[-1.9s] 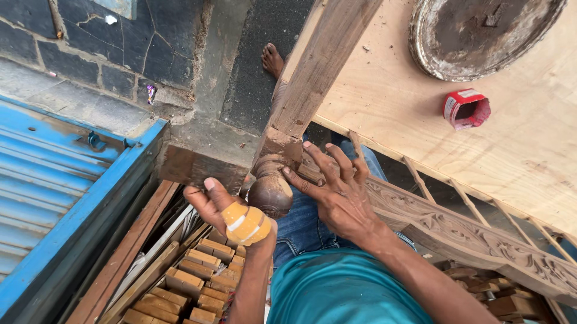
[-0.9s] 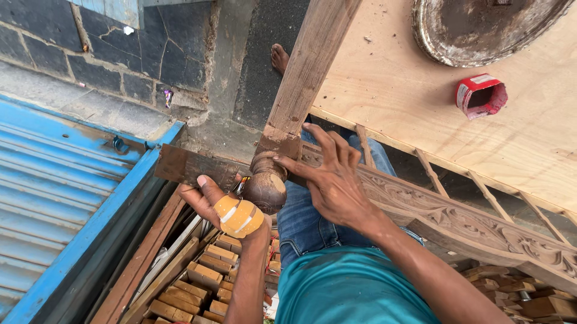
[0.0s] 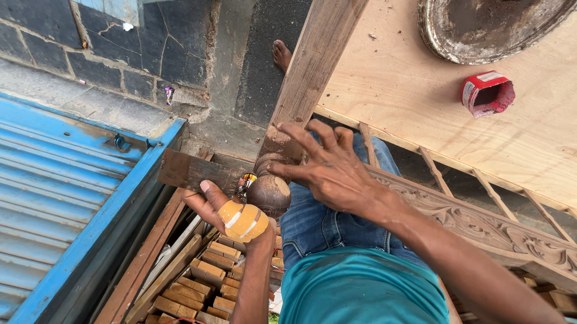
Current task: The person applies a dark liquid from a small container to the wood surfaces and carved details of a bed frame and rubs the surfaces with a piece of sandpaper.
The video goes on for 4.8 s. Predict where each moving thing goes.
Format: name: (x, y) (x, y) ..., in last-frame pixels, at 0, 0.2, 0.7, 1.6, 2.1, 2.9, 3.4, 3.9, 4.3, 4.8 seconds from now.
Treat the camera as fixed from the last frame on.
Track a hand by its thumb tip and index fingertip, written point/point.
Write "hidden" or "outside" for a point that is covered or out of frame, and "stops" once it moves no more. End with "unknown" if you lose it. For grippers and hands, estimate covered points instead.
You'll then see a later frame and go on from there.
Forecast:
flat metal scraper blade: (199, 174) (200, 170) (203, 169) (204, 165) (207, 161) (203, 157) (206, 161) stops
left hand: (202, 185)/(207, 174) (203, 182)/(211, 178) (205, 181)/(210, 173) (209, 175)/(207, 167) (210, 175)/(205, 165) (211, 178)/(187, 168) (207, 172)/(212, 170) stops
right hand: (314, 170)/(277, 170) (315, 174)/(283, 170) (318, 202)/(302, 166) (308, 213)/(291, 175) (314, 210)/(298, 179) (324, 194)/(294, 173) (306, 223)/(286, 170) (320, 205)/(282, 175) (321, 199)/(292, 169) (321, 198)/(291, 173)

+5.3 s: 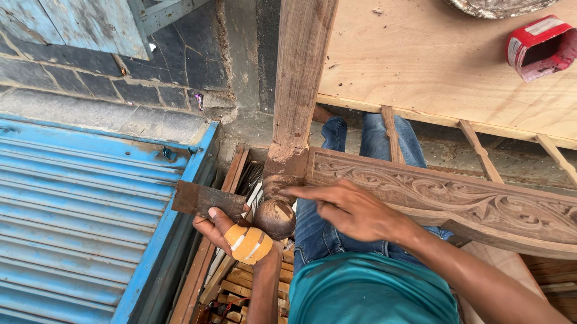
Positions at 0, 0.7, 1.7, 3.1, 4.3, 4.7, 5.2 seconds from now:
flat metal scraper blade: (208, 201) (211, 201) (209, 201) (208, 204) outside (465, 61) (197, 242)
left hand: (211, 213)/(214, 204) (211, 209)/(217, 206) (211, 212)/(217, 204) (214, 211)/(212, 204) (246, 193)/(225, 195) (227, 232)/(217, 213) (189, 273)/(198, 255)
right hand: (325, 215)/(290, 195) (325, 235)/(282, 206) (317, 231)/(289, 201) (333, 244)/(314, 215) outside (465, 69)/(465, 51) (225, 247)/(210, 223)

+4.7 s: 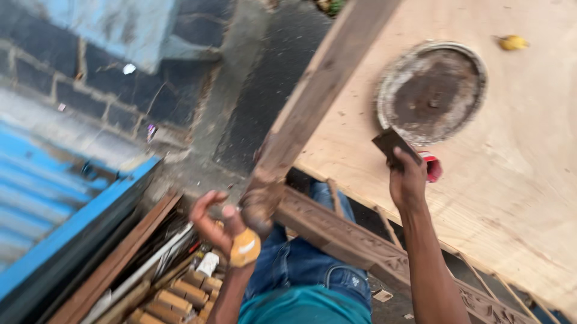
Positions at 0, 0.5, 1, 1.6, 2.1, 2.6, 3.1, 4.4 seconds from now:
flat metal scraper blade: (395, 148) (212, 198) (139, 189) (135, 272) outside (173, 280) (185, 235) (318, 180)
left hand: (226, 207)/(212, 195) (197, 222)/(201, 215) (126, 201)/(140, 189) (114, 282)/(132, 260) outside (157, 295)/(165, 278) (173, 241)/(178, 234) (311, 182)/(307, 179)
right hand: (395, 152)/(395, 143) (235, 208)/(239, 179) (206, 188)/(163, 178) (213, 253)/(166, 245) outside (277, 310)/(280, 275) (254, 273)/(269, 236) (237, 247)/(262, 222)

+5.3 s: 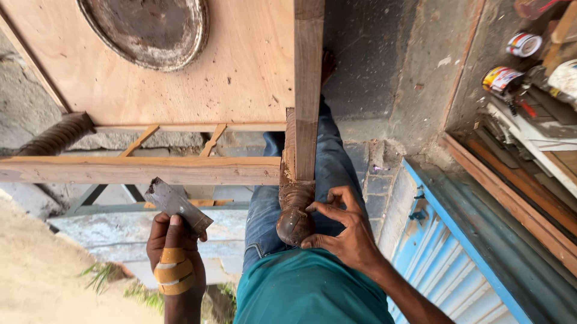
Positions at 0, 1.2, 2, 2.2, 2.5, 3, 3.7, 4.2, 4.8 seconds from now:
flat metal scraper blade: (179, 206) (194, 216) (186, 236) (182, 247) (183, 254) (174, 269) (258, 263) (350, 246) (318, 195)
left hand: (173, 218)/(176, 216) (190, 227)/(191, 223) (183, 248)/(186, 244) (178, 258)/(181, 254) (180, 266)/(182, 262) (173, 278)/(177, 276) (253, 274)/(253, 270) (268, 265)/(273, 260) (303, 244)/(282, 237)
right hand: (303, 250)/(308, 207) (313, 242)/(303, 204) (308, 243)/(307, 209) (308, 246)/(307, 212) (307, 249)/(305, 218) (299, 244)/(301, 217) (285, 293)/(290, 261) (340, 252)/(337, 232) (325, 201)/(307, 196)

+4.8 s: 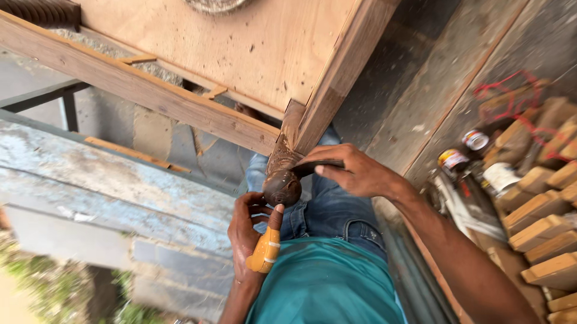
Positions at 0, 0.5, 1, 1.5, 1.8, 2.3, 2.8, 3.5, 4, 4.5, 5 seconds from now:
flat metal scraper blade: (314, 166) (305, 176) (295, 192) (321, 189) (284, 184) hidden hidden hidden (277, 233) (276, 212) (273, 205)
left hand: (281, 208)/(260, 197) (281, 210)/(260, 197) (279, 209)/(259, 198) (266, 208)/(249, 194) (188, 178)/(185, 179) (134, 157)/(138, 162) (136, 141)/(139, 144) (132, 141)/(134, 143) stops
right hand: (319, 173)/(302, 164) (320, 197)/(303, 180) (312, 214)/(289, 191) (321, 198)/(311, 179) (285, 186)/(290, 171) (268, 186)/(280, 183) (246, 193)/(256, 185) (249, 228)/(262, 200) (266, 254)/(271, 226) (267, 241)/(266, 211) (267, 238)/(263, 205)

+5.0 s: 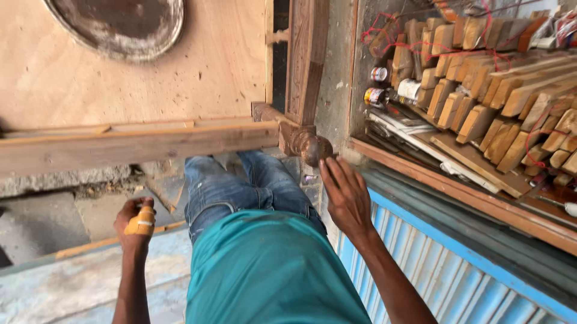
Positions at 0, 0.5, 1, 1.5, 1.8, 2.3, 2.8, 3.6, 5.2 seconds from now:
flat metal scraper blade: (331, 159) (335, 161) (339, 163) (343, 165) (330, 168) (340, 170) (328, 174) (338, 170) (355, 90)
left hand: (149, 202)/(147, 204) (154, 194)/(151, 197) (163, 193)/(158, 194) (161, 195)/(156, 198) (160, 190)/(153, 191) (157, 188)/(150, 189) (156, 187)/(149, 188) (157, 187)/(151, 188) (276, 173)/(274, 175)
right hand: (339, 185)/(325, 163) (345, 177)/(329, 156) (337, 183)/(322, 161) (348, 189)/(335, 167) (335, 193)/(322, 173) (343, 190)/(332, 168) (339, 193)/(323, 173) (341, 192)/(330, 166) (359, 101)/(350, 91)

